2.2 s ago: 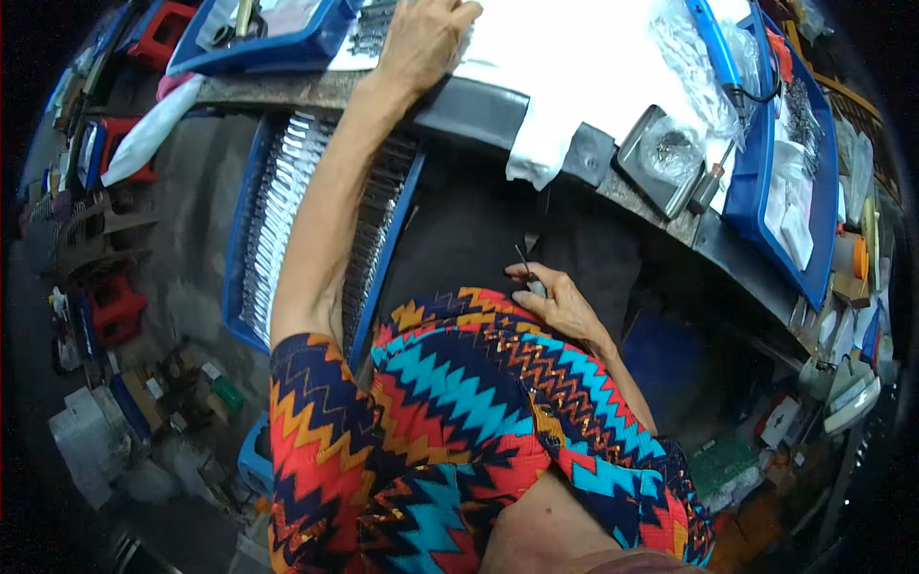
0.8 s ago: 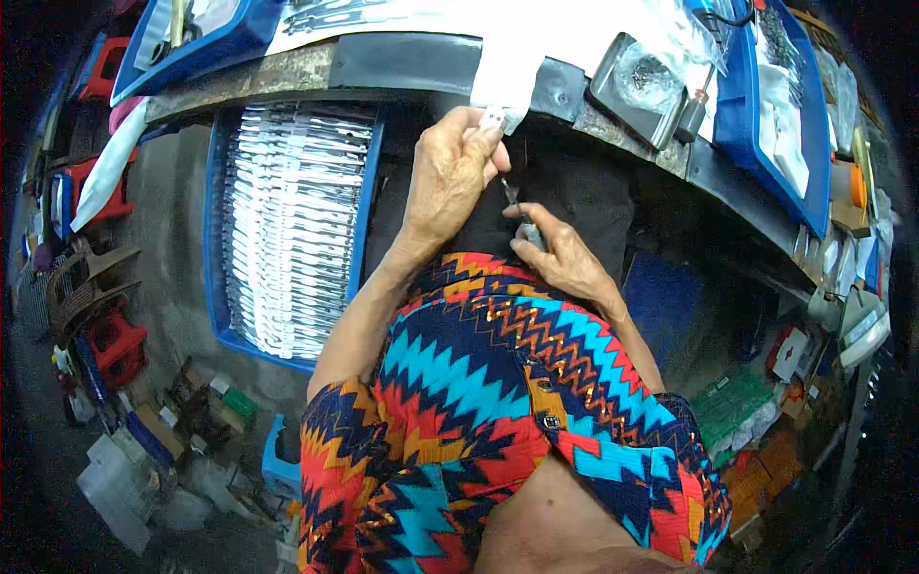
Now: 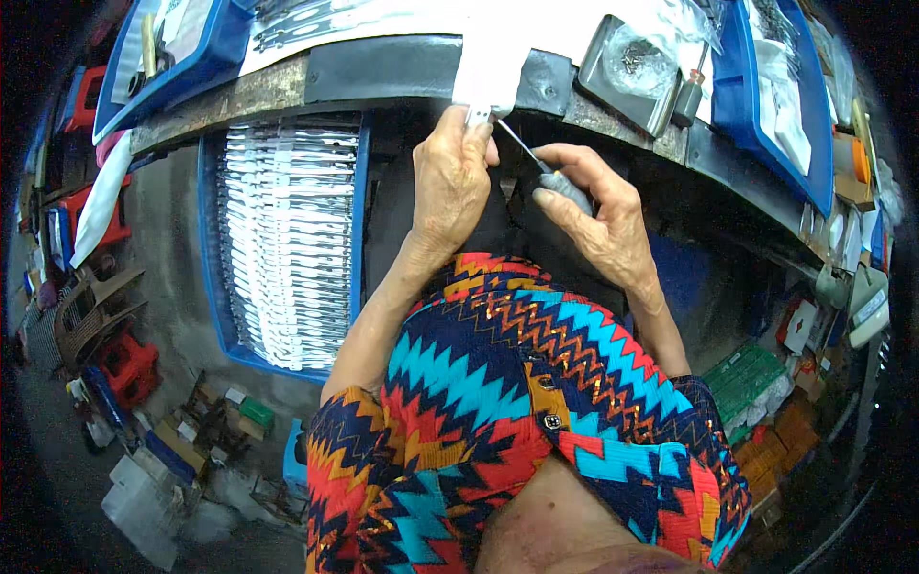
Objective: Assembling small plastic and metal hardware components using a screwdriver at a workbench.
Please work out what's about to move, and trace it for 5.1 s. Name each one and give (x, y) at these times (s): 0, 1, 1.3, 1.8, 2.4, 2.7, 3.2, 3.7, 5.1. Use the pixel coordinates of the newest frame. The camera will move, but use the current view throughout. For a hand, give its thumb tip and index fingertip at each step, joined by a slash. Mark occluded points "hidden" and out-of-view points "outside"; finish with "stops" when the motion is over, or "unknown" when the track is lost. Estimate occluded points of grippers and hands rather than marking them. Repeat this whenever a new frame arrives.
grey-handled screwdriver: (554, 182) (537, 150) (548, 154) (554, 162) (546, 159) (547, 163) (553, 181) (532, 157) (537, 150)
left hand: (486, 120)/(493, 132) (484, 123)/(486, 123) (492, 129)/(487, 117) (494, 125)/(486, 113) (485, 123)/(481, 116) (487, 126)/(484, 117) (477, 113)/(474, 114) (469, 105)/(466, 113) (491, 123)/(483, 112)
right hand: (544, 198)/(542, 155) (550, 184)/(537, 145) (558, 189)/(534, 142) (553, 164)/(538, 147) (542, 172)/(532, 147) (542, 175)/(534, 153) (541, 160)/(520, 143) (533, 167)/(516, 145) (553, 177)/(530, 140)

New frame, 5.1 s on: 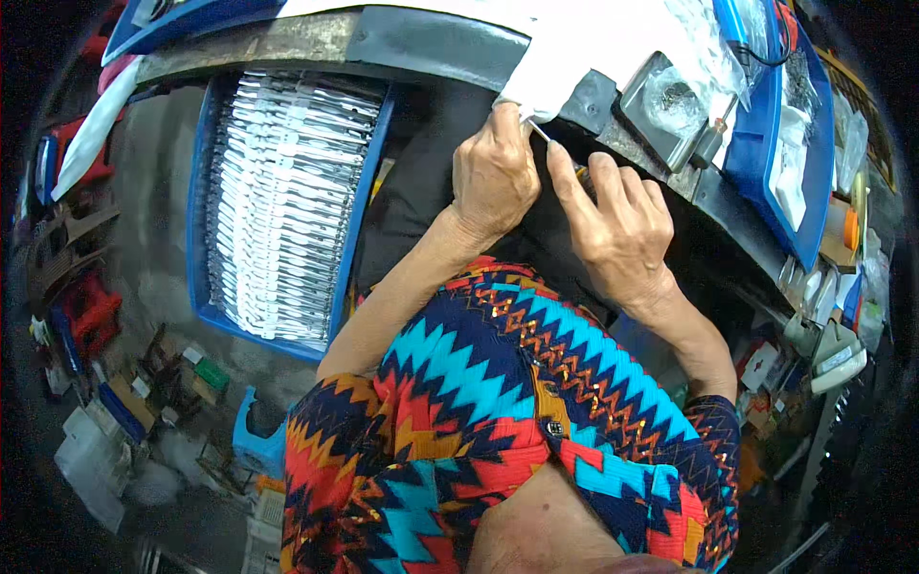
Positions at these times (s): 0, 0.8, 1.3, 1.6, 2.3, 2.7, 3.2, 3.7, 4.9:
grey-handled screwdriver: (569, 161) (586, 188) (570, 174) (571, 174) (578, 186) (566, 169) (563, 171) (561, 165) (580, 178)
silver metal drawing compass: (524, 118) (521, 112) (514, 114) (513, 115) (512, 114) (505, 113) (504, 116) (505, 113) (512, 115)
left hand: (524, 124)/(520, 112) (513, 124)/(512, 117) (514, 116)/(511, 111) (514, 117)/(509, 116) (511, 115)/(507, 113) (508, 113)/(502, 112) (505, 113)/(499, 116) (509, 115)/(503, 111) (511, 117)/(506, 108)
right hand: (577, 189)/(565, 150) (574, 168)/(555, 148) (565, 183)/(563, 157) (560, 180)/(558, 159) (575, 171)/(556, 150) (562, 177)/(551, 153) (557, 182)/(549, 152) (561, 183)/(559, 157) (567, 176)/(554, 151)

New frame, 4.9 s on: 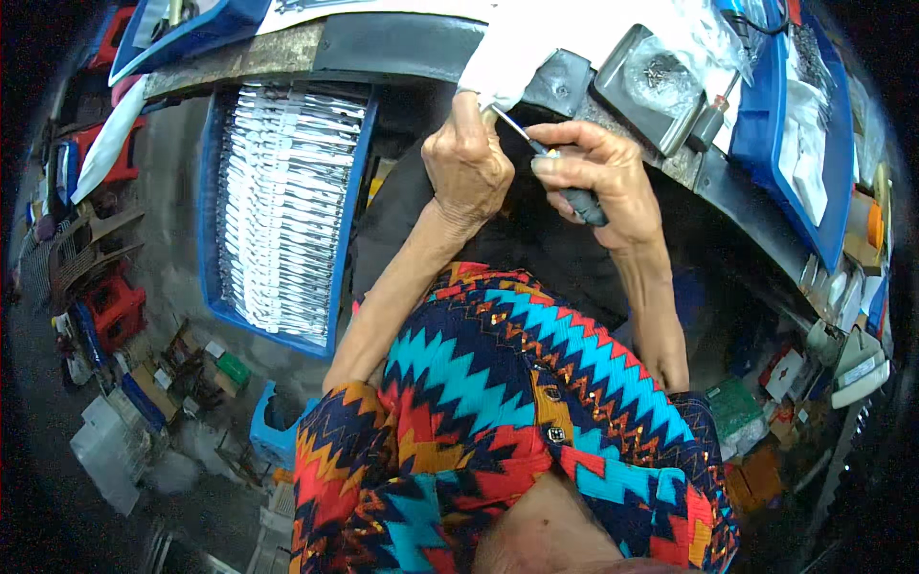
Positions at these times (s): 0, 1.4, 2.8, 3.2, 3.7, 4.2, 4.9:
grey-handled screwdriver: (557, 166) (540, 160) (542, 140) hidden hidden hidden hidden
silver metal drawing compass: (487, 106) (491, 103) (480, 107) (370, 135) (201, 265) (217, 268) (233, 257)
left hand: (486, 108)/(480, 100) (489, 105)/(484, 95) (496, 120)/(481, 98) (377, 146)/(379, 136) (200, 257)/(209, 259) (215, 289)/(216, 285) (244, 260)/(237, 267)
right hand: (540, 165)/(530, 139) (530, 175)/(527, 140) (525, 136)/(532, 129) (589, 109)/(583, 101) (592, 115)/(587, 110) (588, 115)/(582, 111) (587, 119)/(580, 115)

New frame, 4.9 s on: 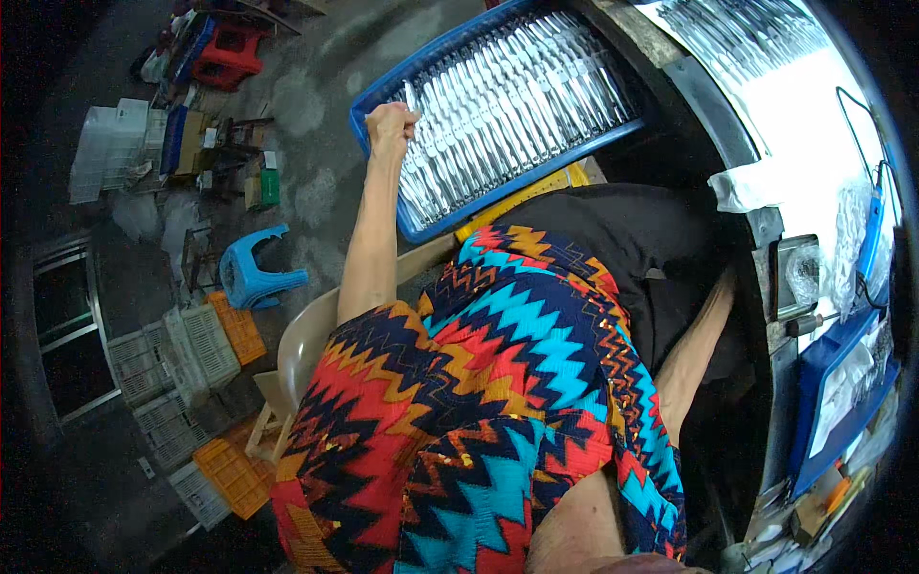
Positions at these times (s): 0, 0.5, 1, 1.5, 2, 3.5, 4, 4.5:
grey-handled screwdriver: hidden hidden (699, 281) (674, 290) (654, 280) hidden hidden (655, 294)
silver metal drawing compass: hidden hidden hidden hidden hidden (737, 36) (690, 105) (674, 144)
left hand: (416, 112)/(407, 111) (419, 111)/(412, 113) (415, 111)/(415, 113) (417, 94)/(419, 90) (718, 53)/(725, 47) (735, 38)/(741, 31) (705, 83)/(721, 87) (689, 125)/(706, 136)
right hand: (722, 267)/(718, 261) (722, 265)/(718, 260) (719, 260)/(715, 255) (685, 266)/(678, 263) (644, 279)/(641, 273) outside/(460, 401) outside/(515, 470) (633, 305)/(627, 277)

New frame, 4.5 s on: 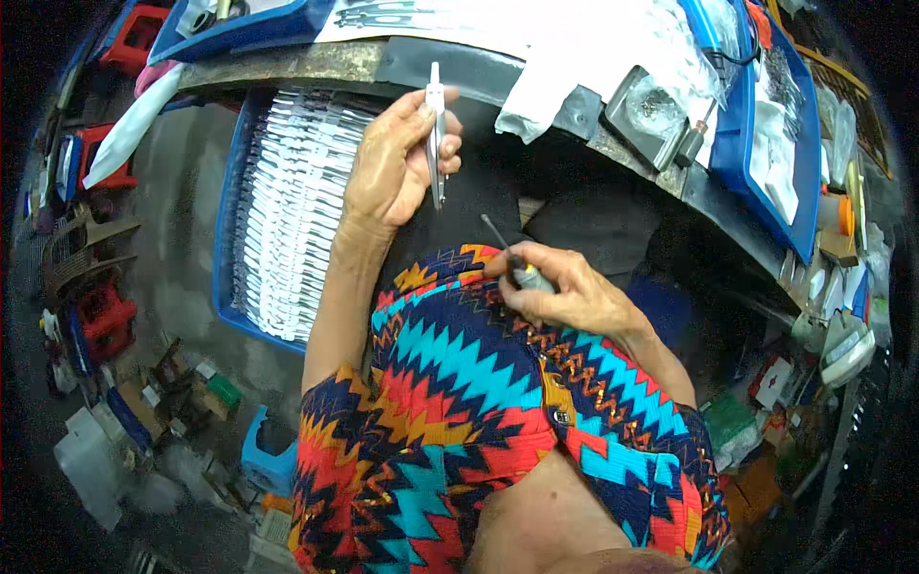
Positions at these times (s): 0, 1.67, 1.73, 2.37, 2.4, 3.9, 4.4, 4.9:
grey-handled screwdriver: (526, 273) (579, 188) (579, 185) (575, 181) (575, 179) (575, 186) stops
silver metal drawing compass: (435, 133) (520, 129) (521, 130) (516, 128) (516, 127) (521, 135) stops
left hand: (431, 107)/(457, 94) (523, 127)/(532, 139) (525, 127)/(532, 141) (522, 126)/(527, 151) (521, 126)/(527, 151) (521, 139)/(517, 125) (513, 134)/(512, 120) (518, 141)/(513, 139)
right hand: (512, 303)/(493, 278) (572, 201)/(576, 172) (571, 194)/(575, 167) (567, 192)/(567, 165) (566, 191)/(566, 164) (566, 196)/(562, 168) (557, 188)/(557, 161) (559, 188)/(553, 167)

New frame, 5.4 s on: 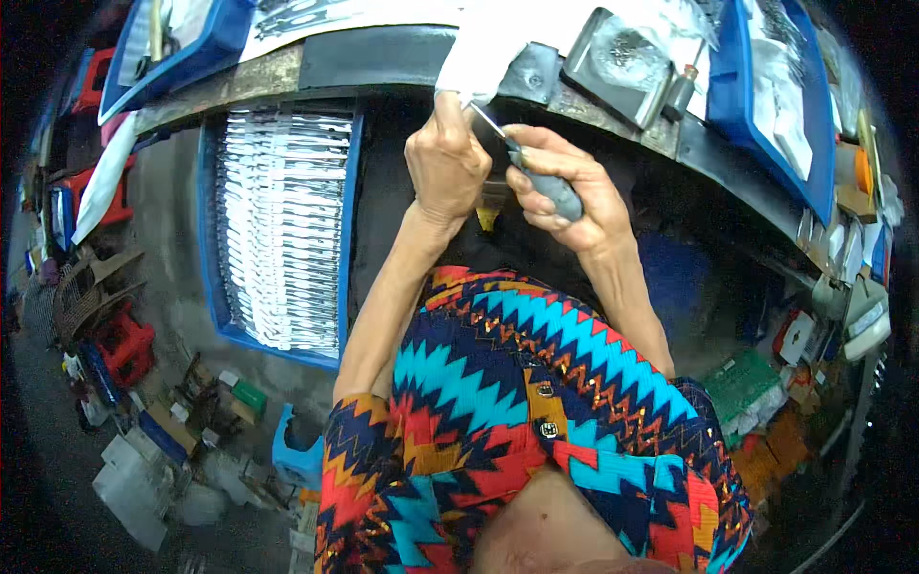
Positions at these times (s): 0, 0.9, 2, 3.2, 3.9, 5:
grey-handled screwdriver: (534, 171) (526, 156) (543, 157) (529, 170) (541, 181) (497, 202)
silver metal drawing compass: (467, 103) (465, 102) (474, 98) (466, 98) (449, 147) (453, 202)
left hand: (465, 113)/(462, 100) (466, 101)/(461, 94) (473, 107)/(465, 107) (463, 107)/(458, 102) (464, 130)/(472, 110) (465, 216)/(460, 218)
right hand: (532, 153)/(506, 137) (516, 162)/(508, 134) (550, 142)/(512, 128) (525, 148)/(501, 134) (544, 179)/(524, 158) (472, 218)/(480, 205)

